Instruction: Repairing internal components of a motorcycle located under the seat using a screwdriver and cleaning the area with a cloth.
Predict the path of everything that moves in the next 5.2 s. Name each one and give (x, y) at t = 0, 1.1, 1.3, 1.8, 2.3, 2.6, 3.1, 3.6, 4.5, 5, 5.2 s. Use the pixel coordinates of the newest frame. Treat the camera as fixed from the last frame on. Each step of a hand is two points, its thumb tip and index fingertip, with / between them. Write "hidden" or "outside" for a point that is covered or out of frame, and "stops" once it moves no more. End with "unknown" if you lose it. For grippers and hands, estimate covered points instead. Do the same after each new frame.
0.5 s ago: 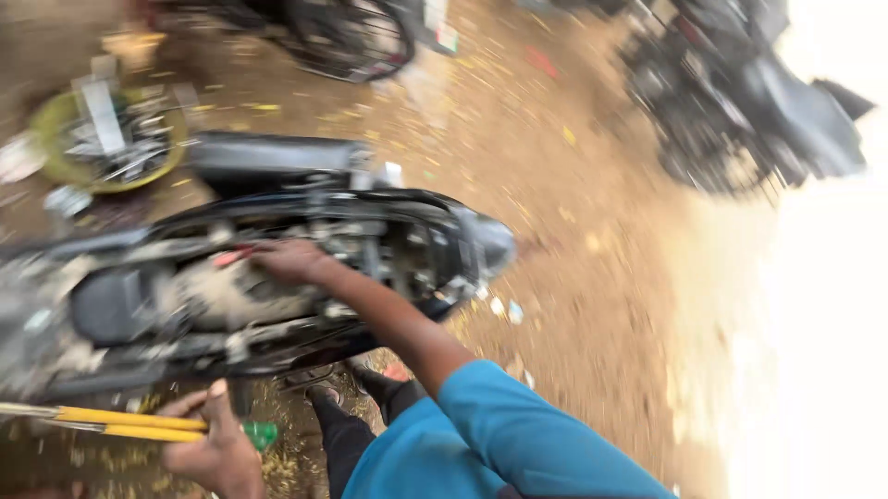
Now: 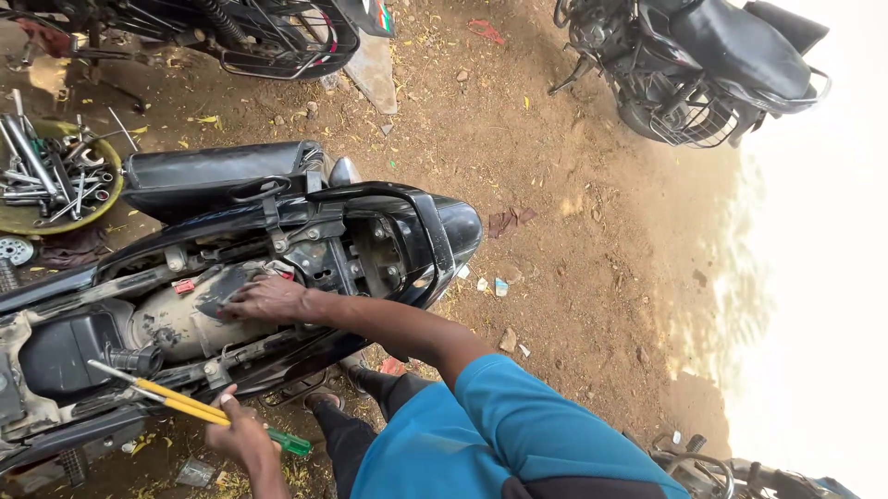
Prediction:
long yellow screwdriver with green handle: (198, 405) (178, 410) (184, 412) (194, 404) (238, 340) (234, 337) (229, 331) (241, 337) outside outside outside
shorter yellow screwdriver with green handle: (208, 416) (194, 422) (195, 422) (211, 417) (242, 358) (247, 360) (238, 359) (246, 359) outside outside outside
red and grey cloth: (229, 291) (230, 295) (229, 296) (229, 295) (240, 283) (243, 288) (235, 239) (251, 250) (246, 267) stops
left hand: (227, 397)/(236, 388) (213, 407)/(215, 398) (213, 408)/(189, 392) (244, 394)/(227, 387) (270, 343)/(264, 362) (266, 344)/(261, 352) (264, 343)/(211, 360) (256, 355)/(221, 364) outside outside outside
right hand: (245, 311)/(226, 308) (241, 298)/(222, 285) (243, 298)/(223, 284) (241, 297)/(221, 284) (264, 288)/(247, 275) (257, 301)/(243, 286) (259, 245)/(243, 231) (265, 260)/(264, 251) (258, 274)/(249, 263) stops

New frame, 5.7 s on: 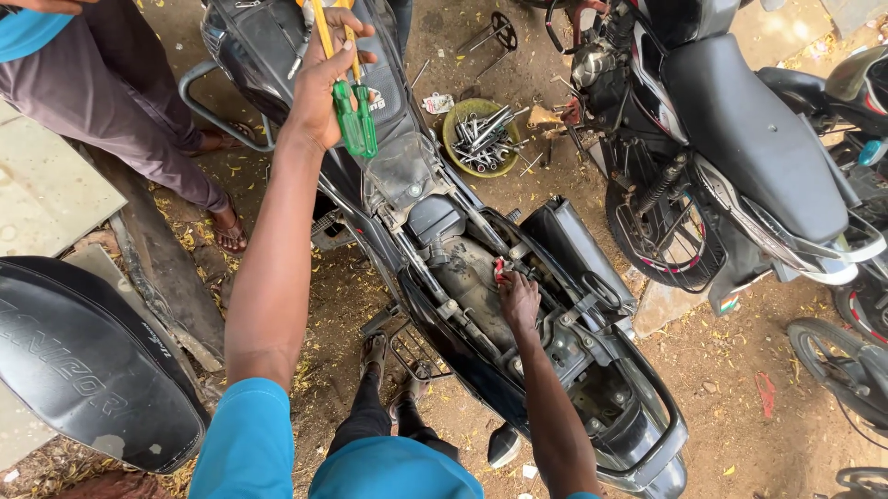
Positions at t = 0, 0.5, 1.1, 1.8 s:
long yellow screwdriver with green handle: (354, 58) (373, 57) (399, 115) (414, 125)
left hand: (353, 48)/(354, 25) (301, 18)/(381, 27) (362, 104)/(410, 102) (418, 132)/(424, 117)

